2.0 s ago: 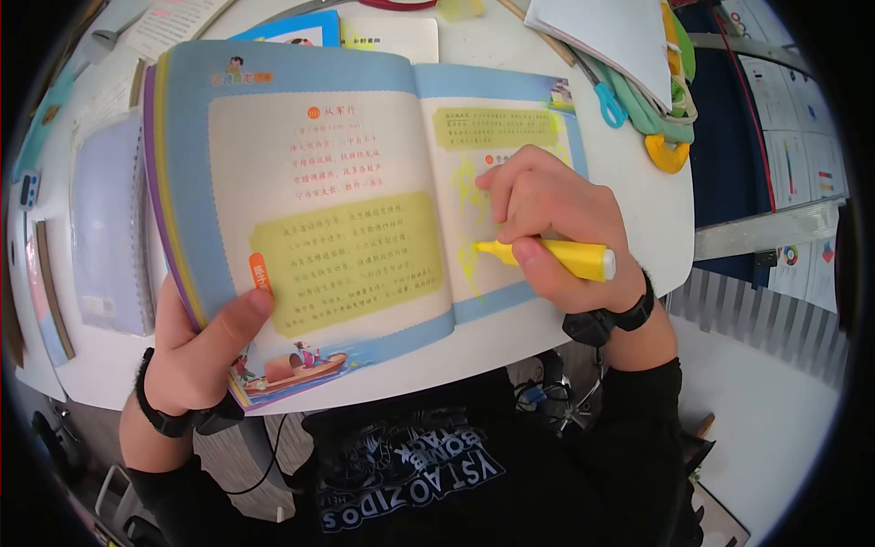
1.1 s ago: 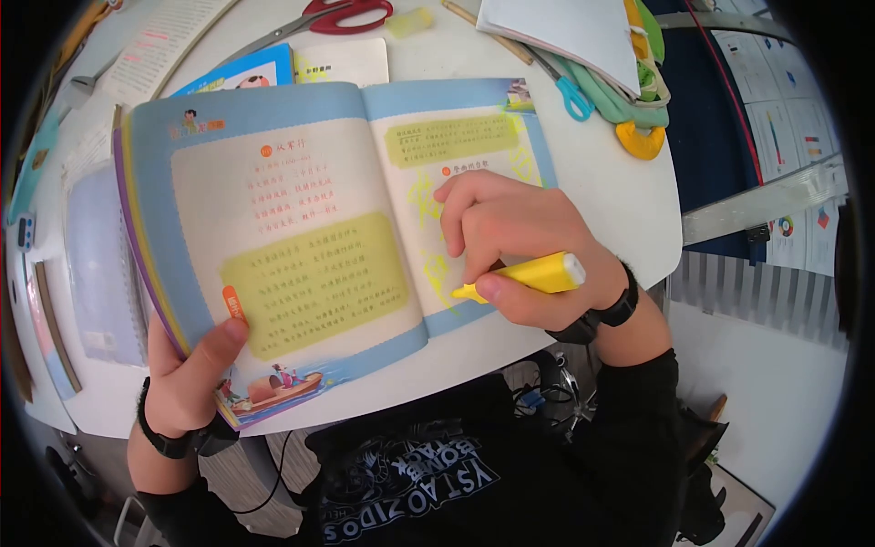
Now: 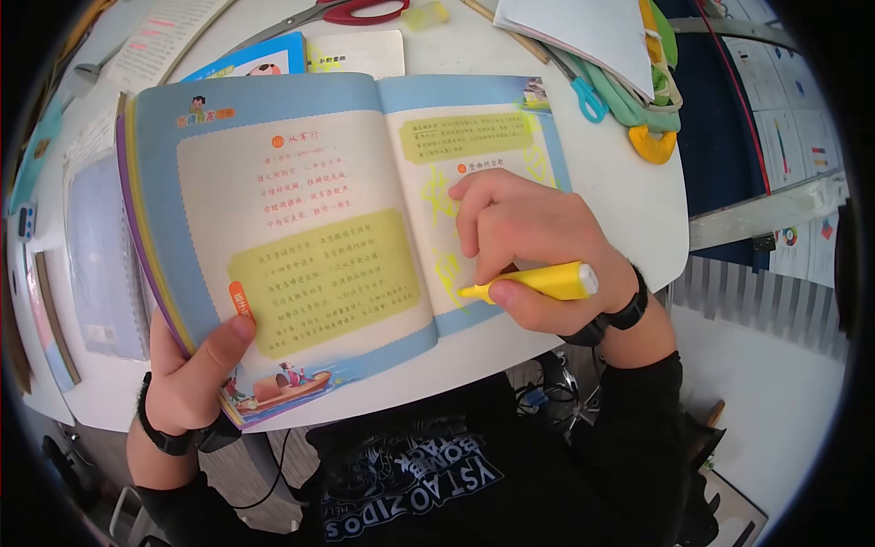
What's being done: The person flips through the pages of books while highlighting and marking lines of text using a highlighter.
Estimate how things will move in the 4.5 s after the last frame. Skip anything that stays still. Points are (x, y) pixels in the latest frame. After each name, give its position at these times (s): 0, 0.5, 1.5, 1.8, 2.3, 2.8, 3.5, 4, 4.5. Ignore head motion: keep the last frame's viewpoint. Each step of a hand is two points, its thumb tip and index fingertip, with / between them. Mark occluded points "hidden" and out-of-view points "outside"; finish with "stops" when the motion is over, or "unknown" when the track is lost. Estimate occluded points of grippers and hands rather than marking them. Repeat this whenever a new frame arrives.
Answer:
blue-bordered children's poetry book: (407, 206) (407, 207) (409, 212) (401, 215) (399, 238) (376, 305) (379, 268) (374, 270) (369, 282)
yellow highlighter: (533, 284) (530, 275) (544, 249) (611, 122) (556, 131) (624, 156) (549, 102) (543, 66) (206, 304)
left hand: (239, 322)/(247, 265) (236, 322)/(240, 263) (236, 327)/(238, 270) (236, 312)/(243, 256) (245, 332)/(211, 257) (219, 374)/(145, 318) (244, 361)/(173, 296) (240, 366)/(195, 294) (237, 367)/(204, 301)
right hand: (501, 290)/(503, 280) (499, 272)/(506, 271) (504, 246)/(509, 234) (577, 121)/(553, 101) (530, 154)/(548, 134) (577, 155)/(585, 149) (592, 97)/(472, 83) (492, 57)/(452, 48) (210, 356)/(186, 337)

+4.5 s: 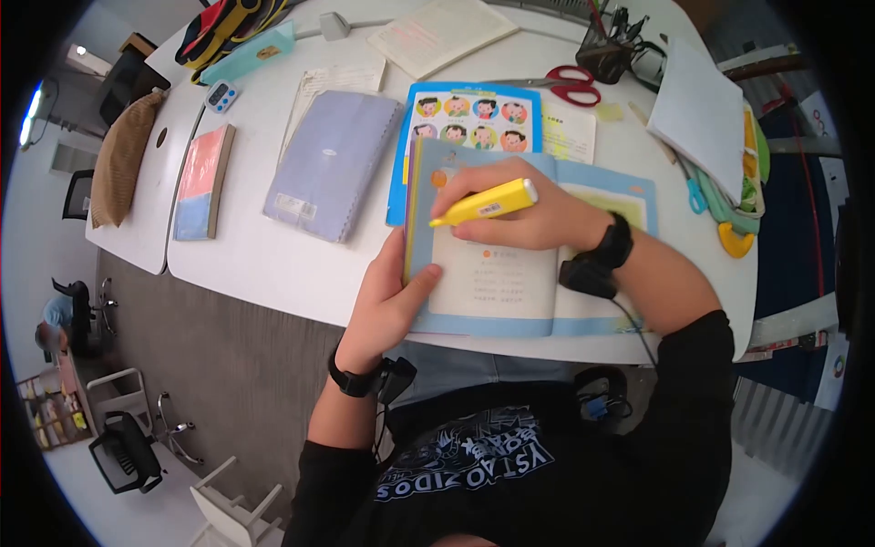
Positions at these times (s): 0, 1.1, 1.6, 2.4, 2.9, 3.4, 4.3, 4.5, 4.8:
blue-bordered children's poetry book: (555, 249) (532, 247) (523, 246) (527, 246) (543, 232) (540, 238) (543, 238) (546, 234) (550, 242)
yellow highlighter: (485, 204) (484, 213) (484, 207) (514, 220) (508, 155) (498, 178) (522, 205) (521, 140) (522, 127)
right hand: (467, 233)/(449, 219) (458, 216)/(448, 210) (461, 208)/(454, 204) (481, 221)/(482, 230) (489, 156)/(472, 160) (475, 191)/(463, 187) (494, 211)/(493, 219) (492, 151)/(478, 140) (497, 123)/(486, 107)

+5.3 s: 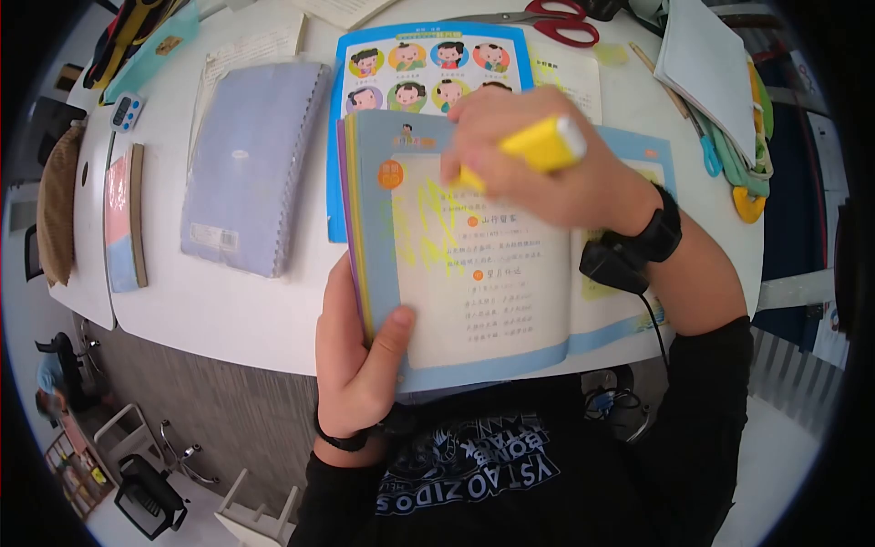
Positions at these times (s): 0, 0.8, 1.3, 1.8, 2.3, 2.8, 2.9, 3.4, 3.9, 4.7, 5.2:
blue-bordered children's poetry book: (569, 249) (570, 247) (571, 249) (572, 245) (571, 232) (569, 231) (568, 231) (569, 231) (570, 233) (572, 235) (565, 237)
yellow highlighter: (524, 153) (524, 101) (526, 117) (532, 111) (611, 125) (614, 173) (610, 170) (613, 152) (612, 160) (677, 83) (703, 210)
right hand: (478, 156)/(470, 181) (476, 101)/(471, 121) (481, 122)/(490, 141) (491, 111)/(506, 130) (570, 123)/(563, 116) (566, 167)/(572, 163) (564, 175)/(573, 173) (566, 152)/(578, 153) (568, 157)/(575, 155) (662, 75)/(646, 63) (688, 213)/(673, 186)

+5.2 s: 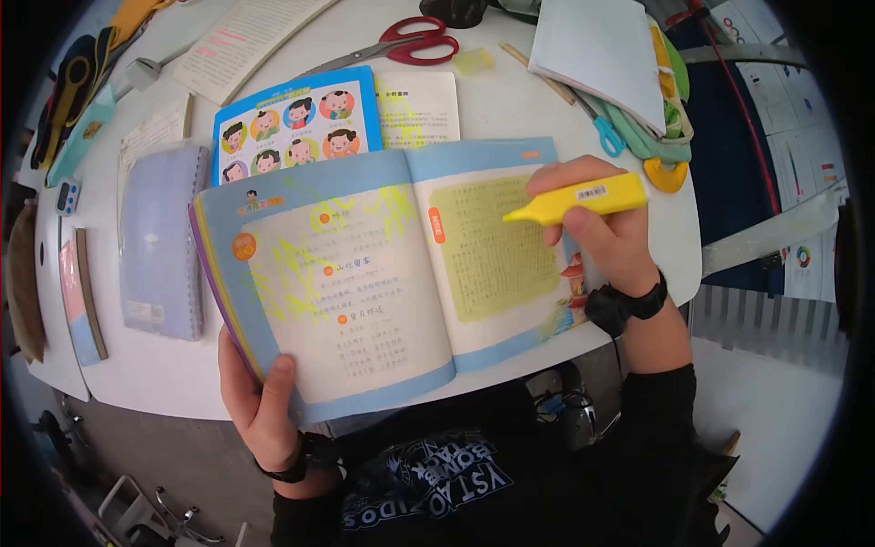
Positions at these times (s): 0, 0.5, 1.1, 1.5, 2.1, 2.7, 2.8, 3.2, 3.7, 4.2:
yellow highlighter: (578, 201) (479, 322) (486, 327) (503, 284) (529, 182) (531, 168) (532, 180) (535, 189) (551, 159) (551, 165)
right hand: (559, 209)/(538, 185) (485, 340)/(444, 316) (487, 327)/(454, 312) (505, 295)/(477, 266) (530, 187)/(501, 161) (530, 173)/(507, 153) (530, 178)/(505, 162) (534, 183)/(508, 173) (552, 154)/(527, 140) (549, 161)/(528, 147)

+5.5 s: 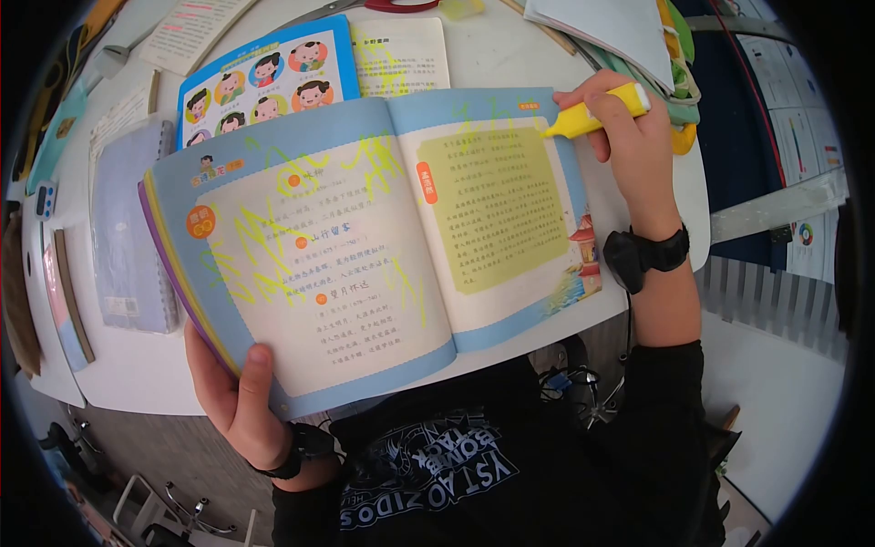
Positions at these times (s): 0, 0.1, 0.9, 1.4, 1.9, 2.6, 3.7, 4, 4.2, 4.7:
blue-bordered children's poetry book: (425, 226) (426, 226) (425, 228) (425, 228) (424, 229) (431, 242) (432, 246) (433, 245) (435, 242) (437, 235)
yellow highlighter: (596, 112) (595, 111) (602, 107) (661, 58) (614, 91) (618, 101) (636, 87) (637, 88) (635, 85) (629, 87)
left hand: (252, 350)/(205, 293) (252, 349)/(205, 293) (251, 349)/(203, 292) (252, 350)/(205, 290) (252, 347)/(209, 287) (259, 345)/(218, 283) (264, 350)/(226, 287) (260, 347)/(221, 287) stops
right hand: (588, 89)/(569, 93) (587, 90)/(568, 97) (593, 87)/(580, 93) (642, 61)/(621, 30) (581, 131)/(587, 104) (576, 161)/(598, 123) (594, 106)/(612, 84) (596, 110)/(612, 88) (598, 108)/(612, 88) (600, 111)/(606, 92)

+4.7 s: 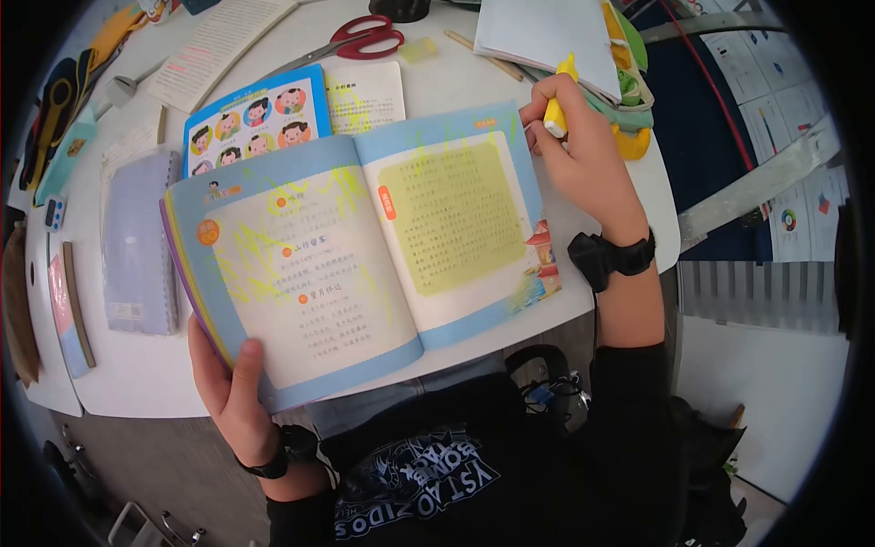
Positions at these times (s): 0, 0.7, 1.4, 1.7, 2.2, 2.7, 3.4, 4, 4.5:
yellow highlighter: (559, 100) (549, 95) (542, 94) (540, 95) (539, 94) (538, 94) (542, 94) (550, 89) (551, 88)
right hand: (537, 127)/(538, 108) (536, 131)/(530, 111) (533, 139)/(524, 114) (531, 140)/(520, 115) (530, 136)/(518, 113) (527, 135)/(517, 113) (526, 134)/(518, 111) (530, 129)/(516, 102) (535, 133)/(512, 106)

